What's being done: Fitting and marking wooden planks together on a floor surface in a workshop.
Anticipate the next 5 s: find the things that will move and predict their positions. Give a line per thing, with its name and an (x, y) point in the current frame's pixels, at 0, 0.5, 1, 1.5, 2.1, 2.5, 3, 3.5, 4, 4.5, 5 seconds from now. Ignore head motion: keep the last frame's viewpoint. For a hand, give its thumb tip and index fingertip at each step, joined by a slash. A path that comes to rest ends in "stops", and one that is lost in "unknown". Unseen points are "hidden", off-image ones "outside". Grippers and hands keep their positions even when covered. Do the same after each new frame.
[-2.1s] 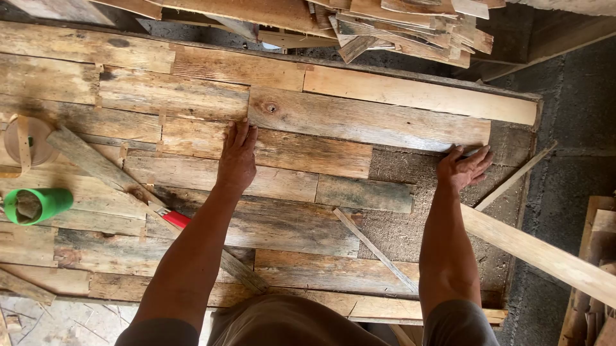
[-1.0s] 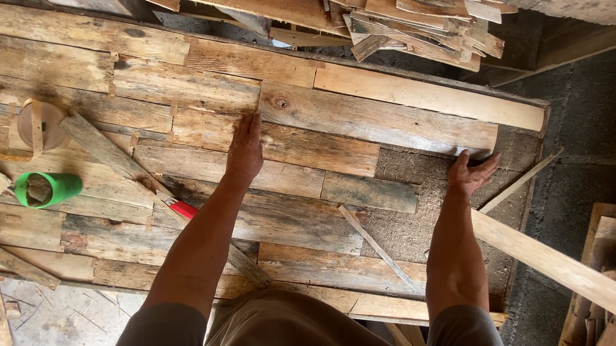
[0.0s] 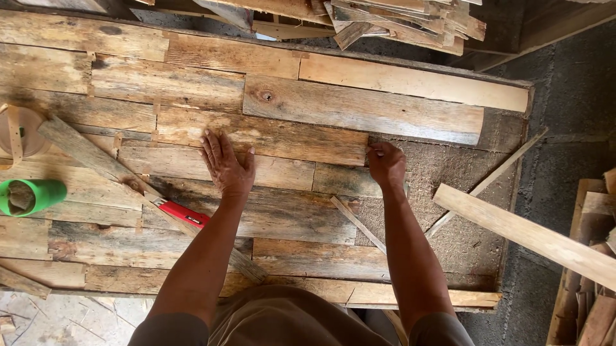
left hand: (251, 146)/(218, 129) (252, 147)/(218, 131) (252, 147)/(216, 131) (253, 146)/(221, 129) (254, 146)/(221, 129) (254, 145)/(222, 129) (254, 143)/(220, 127) (264, 157)/(228, 142) (284, 175)/(231, 163) stops
right hand: (369, 149)/(370, 148) (368, 146)/(369, 146) (368, 146)/(371, 144) (366, 144)/(369, 144) (367, 144)/(370, 143) (380, 156)/(385, 150) (370, 201)/(377, 171) (371, 200)/(377, 169) (374, 196)/(384, 162) (372, 194)/(383, 162) (362, 219)/(369, 204)

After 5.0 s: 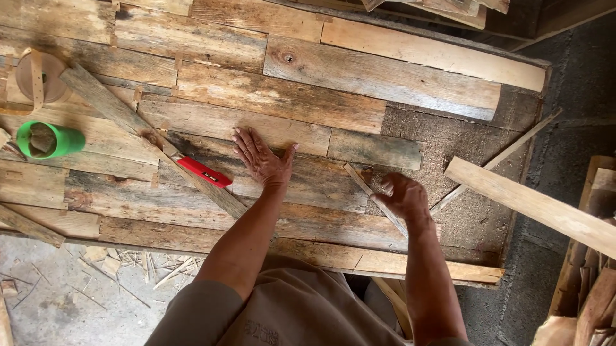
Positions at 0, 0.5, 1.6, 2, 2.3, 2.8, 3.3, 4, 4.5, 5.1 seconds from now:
thin wooden strip: (383, 207) (395, 194) (410, 207) stops
left hand: (298, 142)/(246, 127) (298, 141)/(245, 126) (295, 136)/(245, 123) (295, 136)/(244, 123) (292, 135)/(246, 124) (293, 203)/(279, 179) (268, 263)/(251, 234) (263, 264)/(263, 240) (254, 262)/(249, 235) (259, 261)/(261, 234)
right hand: (373, 192)/(381, 179) (395, 195)/(398, 193) (368, 183)/(372, 180) (369, 180)/(372, 179) (371, 179)/(374, 180) (376, 185)/(381, 180) (361, 235)/(369, 215) (360, 243)/(368, 226) (362, 238)/(370, 222) (360, 250)/(363, 223)

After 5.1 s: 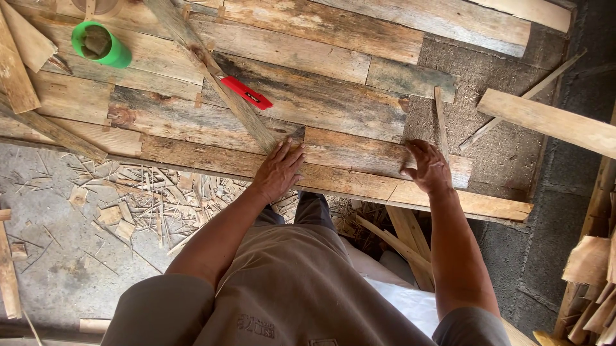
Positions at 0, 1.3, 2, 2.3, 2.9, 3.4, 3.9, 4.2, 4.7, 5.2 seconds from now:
thin wooden strip: (443, 137) (448, 138) (428, 128) (352, 139) (291, 144) (271, 143) (249, 151) (249, 151) (249, 151) (273, 154)
red utility knife: (244, 92) (244, 92) (244, 92) (244, 92) (244, 92) (255, 92) (296, 161) (313, 168) (333, 204) (326, 196)
left hand: (303, 178)/(304, 153) (293, 168)/(288, 146) (290, 165)/(283, 152) (288, 163)/(280, 155) (262, 122)/(274, 106) (259, 101)/(266, 97) (299, 181)/(305, 181) (305, 207)/(310, 203) (289, 150)/(289, 127) (290, 153)/(298, 129)
right hand: (401, 172)/(404, 144) (444, 154)/(453, 159) (427, 156)/(429, 153) (356, 172)/(360, 159) (303, 173)/(312, 163) (299, 184)/(308, 174) (311, 190)/(298, 180) (300, 209)/(300, 194) (320, 201)/(323, 202) (305, 199)/(307, 197)

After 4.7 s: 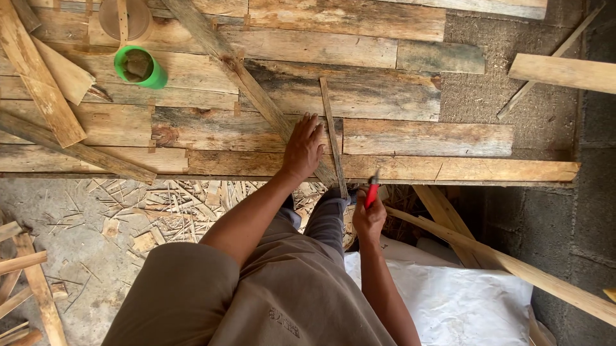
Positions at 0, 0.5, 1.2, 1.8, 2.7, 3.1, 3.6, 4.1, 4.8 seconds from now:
thin wooden strip: (333, 137) (347, 129) (356, 122) (355, 118) (355, 118) (354, 116) (354, 117) (349, 119) (342, 120)
red utility knife: (372, 192) (363, 185) (362, 184) (361, 182) (360, 182) (359, 182) (359, 180) (365, 177) (348, 131)
left hand: (322, 144)/(321, 121) (323, 148)/(329, 122) (333, 137)/(342, 119) (335, 138)/(341, 118) (342, 145)/(341, 117) stops
right hand: (360, 191)/(362, 191) (343, 192)/(343, 189) (342, 190)/(342, 189) (341, 190)/(341, 188) (341, 189)/(341, 187) (340, 188)/(340, 187) (340, 189)/(340, 187) (355, 185)/(355, 185) (350, 151)/(355, 130)

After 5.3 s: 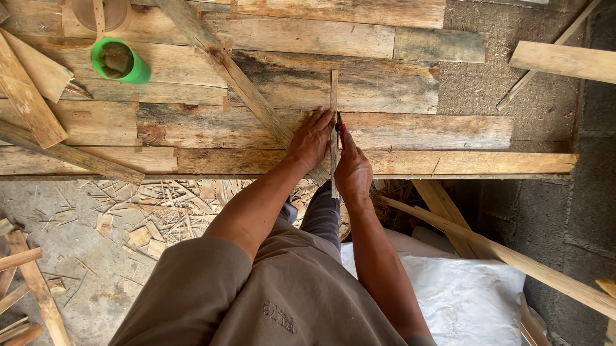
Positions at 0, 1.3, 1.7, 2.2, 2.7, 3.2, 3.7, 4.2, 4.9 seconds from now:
red utility knife: (342, 132) (342, 141) (340, 150) (341, 158) (342, 132) (340, 131) (338, 148) (344, 148) (341, 128)
left hand: (332, 141)/(333, 117) (319, 138)/(331, 119) (326, 136)/(332, 119) (320, 139)/(332, 120) (320, 141)/(333, 117) (320, 134)/(333, 115) (327, 134)/(331, 119) (321, 137)/(332, 120) (325, 133)/(334, 117)
right hand: (345, 153)/(350, 131) (348, 153)/(346, 140) (346, 168)/(344, 152) (346, 174)/(346, 160) (347, 147)/(348, 131) (349, 145)/(346, 132) (346, 165)/(345, 149) (354, 164)/(350, 144) (349, 144)/(347, 127)

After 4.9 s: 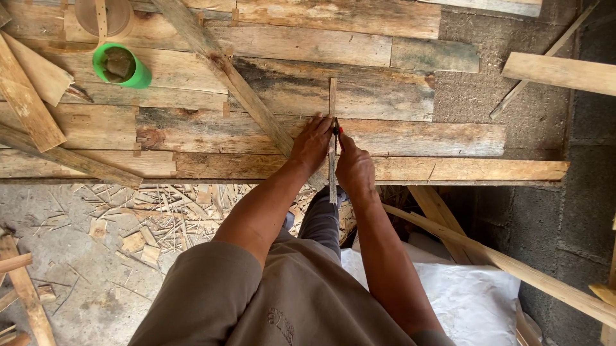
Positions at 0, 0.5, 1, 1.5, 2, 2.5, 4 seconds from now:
red utility knife: (339, 134) (337, 152) (345, 143) (339, 137) (338, 139) (340, 160) (340, 163)
right hand: (347, 150)/(345, 133) (343, 166)/(341, 152) (354, 160)/(354, 141) (346, 155)/(345, 136) (345, 151)/(342, 137) (347, 173)/(345, 159) (347, 176)/(346, 163)

